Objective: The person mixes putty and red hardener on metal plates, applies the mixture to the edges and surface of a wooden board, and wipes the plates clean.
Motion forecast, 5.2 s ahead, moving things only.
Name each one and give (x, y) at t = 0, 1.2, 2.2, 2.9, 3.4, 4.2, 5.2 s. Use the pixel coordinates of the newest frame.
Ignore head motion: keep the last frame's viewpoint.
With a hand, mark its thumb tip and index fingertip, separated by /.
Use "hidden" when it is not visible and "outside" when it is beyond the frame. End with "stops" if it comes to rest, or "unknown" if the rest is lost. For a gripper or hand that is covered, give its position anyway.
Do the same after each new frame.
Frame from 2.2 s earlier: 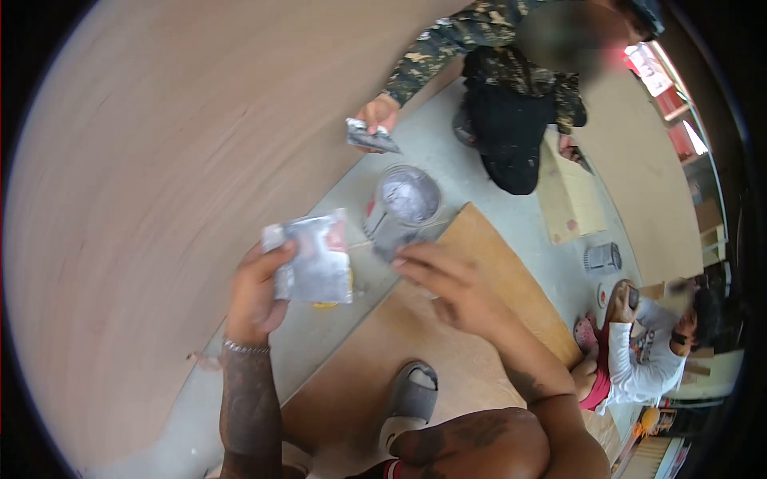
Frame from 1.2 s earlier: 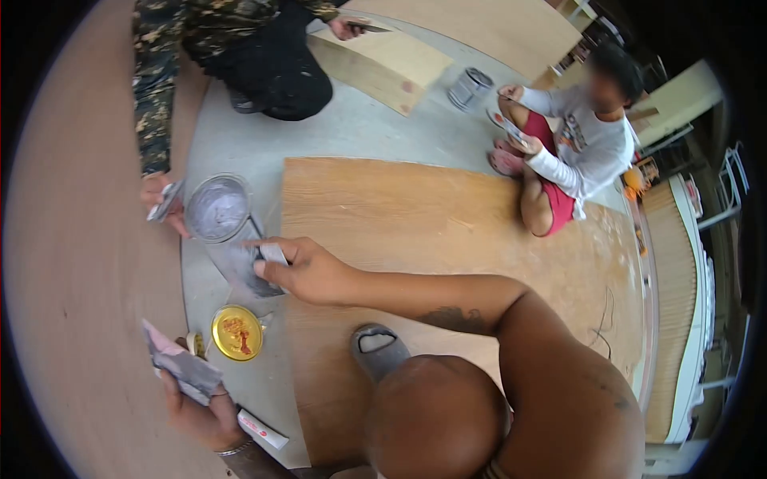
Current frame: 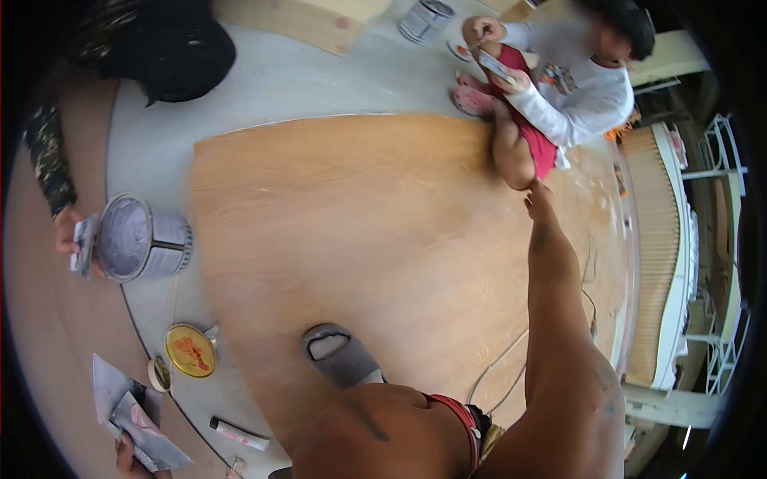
metal putty plate with pink filler: (149, 433) hidden hidden hidden hidden outside hidden
right hand: (534, 176)/(532, 181) outside unknown

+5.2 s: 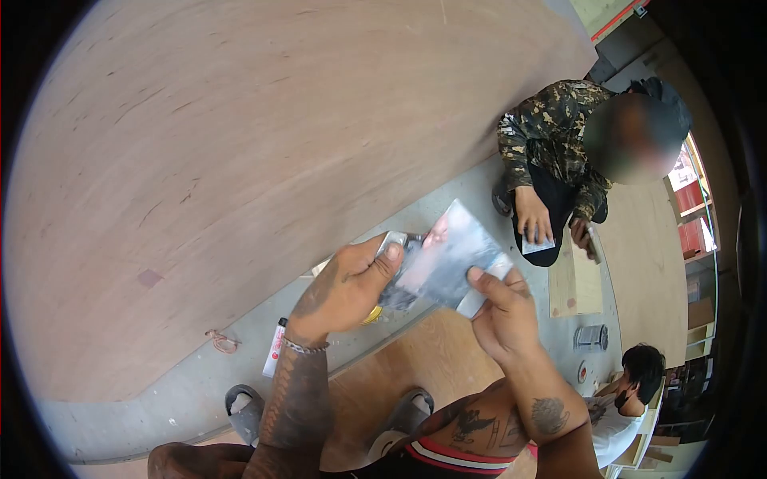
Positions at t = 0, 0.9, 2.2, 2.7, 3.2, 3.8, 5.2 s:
metal putty plate with pink filler: (401, 269) (457, 119) (472, 90) (375, 81) (374, 108) (359, 102) (403, 105)
gray metal scraper plate: (455, 259) (537, 115) (479, 223) hidden hidden hidden hidden
left hand: (399, 248)/(407, 255) (441, 76)/(452, 92) (415, 73)/(423, 76) (353, 63)/(379, 67) (365, 94)/(377, 93) (345, 83)/(356, 86) (380, 79)/(394, 87)
right hand: (478, 273)/(477, 247) (571, 189)/(550, 135) (513, 239)/(465, 209) (481, 245)/(442, 230) (484, 290)/(464, 283) (488, 295)/(473, 289) (500, 305)/(481, 299)

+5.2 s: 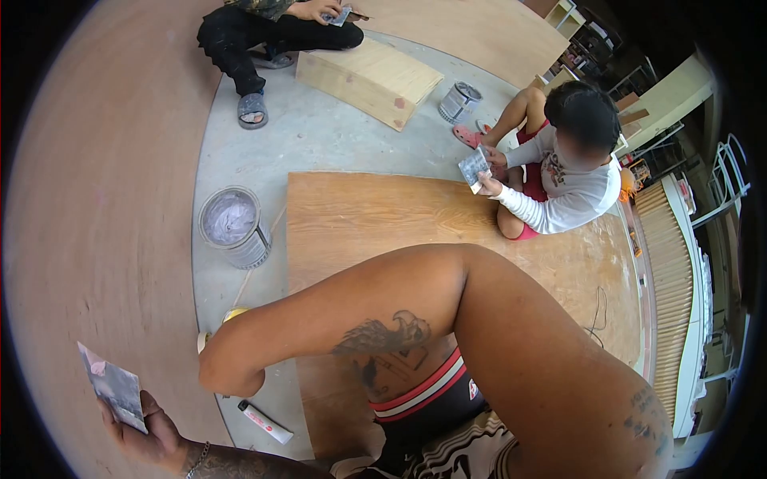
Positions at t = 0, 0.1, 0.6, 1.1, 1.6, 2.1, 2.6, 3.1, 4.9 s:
gray metal scraper plate: hidden hidden (218, 385) outside outside outside hidden hidden hidden
left hand: (105, 409)/(105, 392) (106, 409)/(106, 391) (104, 390)/(102, 373) unknown
right hand: (246, 377)/(244, 373) (246, 376)/(244, 374) (232, 368)/(212, 383) (381, 439)/(356, 430) outside outside unknown

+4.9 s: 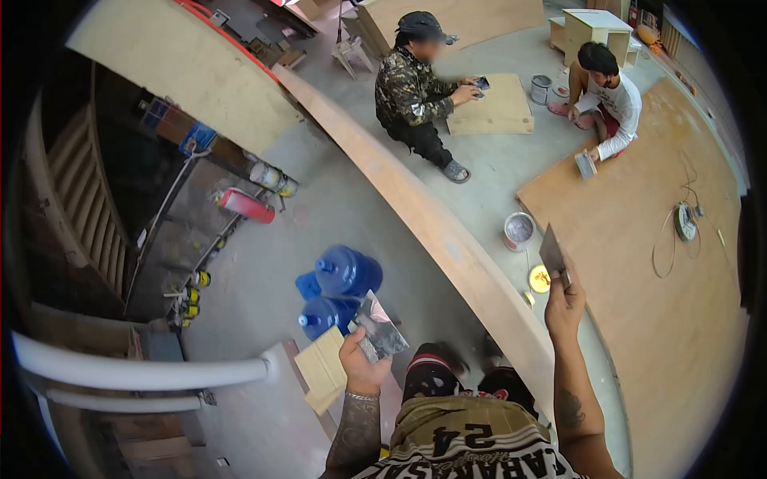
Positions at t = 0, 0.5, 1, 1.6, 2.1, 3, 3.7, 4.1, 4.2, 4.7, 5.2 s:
metal putty plate with pink filler: (378, 328) (343, 172) (332, 115) (339, 95) (361, 124) (367, 117) (370, 109) (367, 113) (366, 118) stops
gray metal scraper plate: (552, 253) (450, 172) (348, 98) (354, 120) (325, 199) (379, 212) (396, 216) (396, 207) (390, 203) (405, 232) (382, 205)
left hand: (360, 330)/(367, 311) (336, 172)/(345, 168) (332, 105)/(346, 108) (334, 91)/(342, 92) (355, 116)/(366, 119) (360, 113)/(371, 117) (365, 108)/(376, 110) (360, 109)/(370, 113) (359, 114)/(369, 118) stops
right hand: (556, 277)/(558, 253) (449, 189)/(446, 162) (349, 114)/(339, 104) (348, 126)/(353, 118) (314, 208)/(327, 204) (373, 216)/(382, 213) (394, 217)/(399, 219) (386, 201)/(396, 205) (382, 200)/(390, 203) (400, 232)/(408, 231) (382, 205)/(386, 211)

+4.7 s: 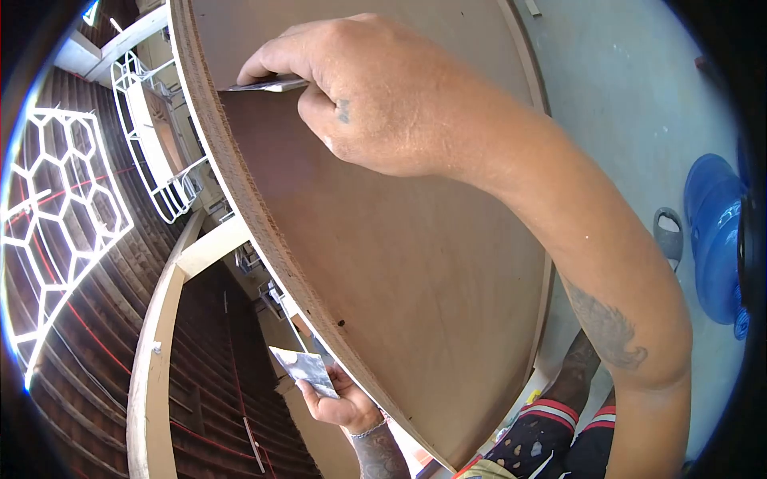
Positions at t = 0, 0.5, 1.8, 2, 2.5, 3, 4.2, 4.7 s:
gray metal scraper plate: (266, 86) (316, 240) (350, 117) (263, 76) (311, 222) (240, 52) (427, 362) (248, 77)
left hand: (297, 382)/(304, 362) (298, 382)/(305, 364) (302, 379)/(307, 354) (303, 375)/(313, 347) (299, 377)/(312, 347) (300, 377)/(313, 347) (299, 378)/(304, 351) (300, 377)/(310, 348)
right hand: (326, 97)/(280, 87) (352, 239)/(307, 206) (403, 141)/(353, 106) (331, 84)/(301, 66) (343, 189)/(325, 171) (283, 39)/(274, 28) (429, 383)/(406, 357) (291, 87)/(266, 46)

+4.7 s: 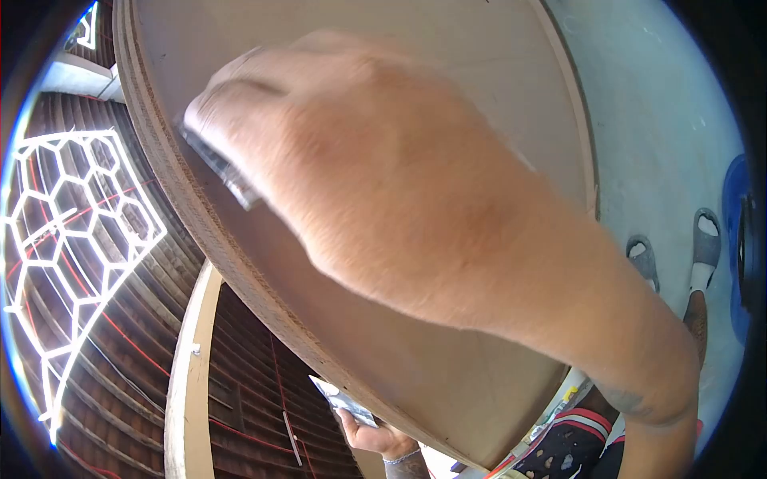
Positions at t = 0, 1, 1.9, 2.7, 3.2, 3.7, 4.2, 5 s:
metal putty plate with pink filler: (344, 401) (347, 404) (352, 402) (352, 475) (357, 455) outside (343, 478) (294, 423)
gray metal scraper plate: (223, 165) (212, 176) (457, 403) outside outside (339, 471) outside outside
left hand: (340, 408)/(350, 379) (341, 414)/(352, 382) (345, 413)/(356, 394) (343, 462)/(345, 456) (358, 456)/(357, 442) (357, 475)/(356, 465) (338, 472)/(335, 463) (292, 429)/(293, 415)
right hand: (287, 164)/(238, 110) (252, 148)/(217, 122) (467, 429)/(436, 414) outside outside/(336, 478) outside/(332, 467) outside outside

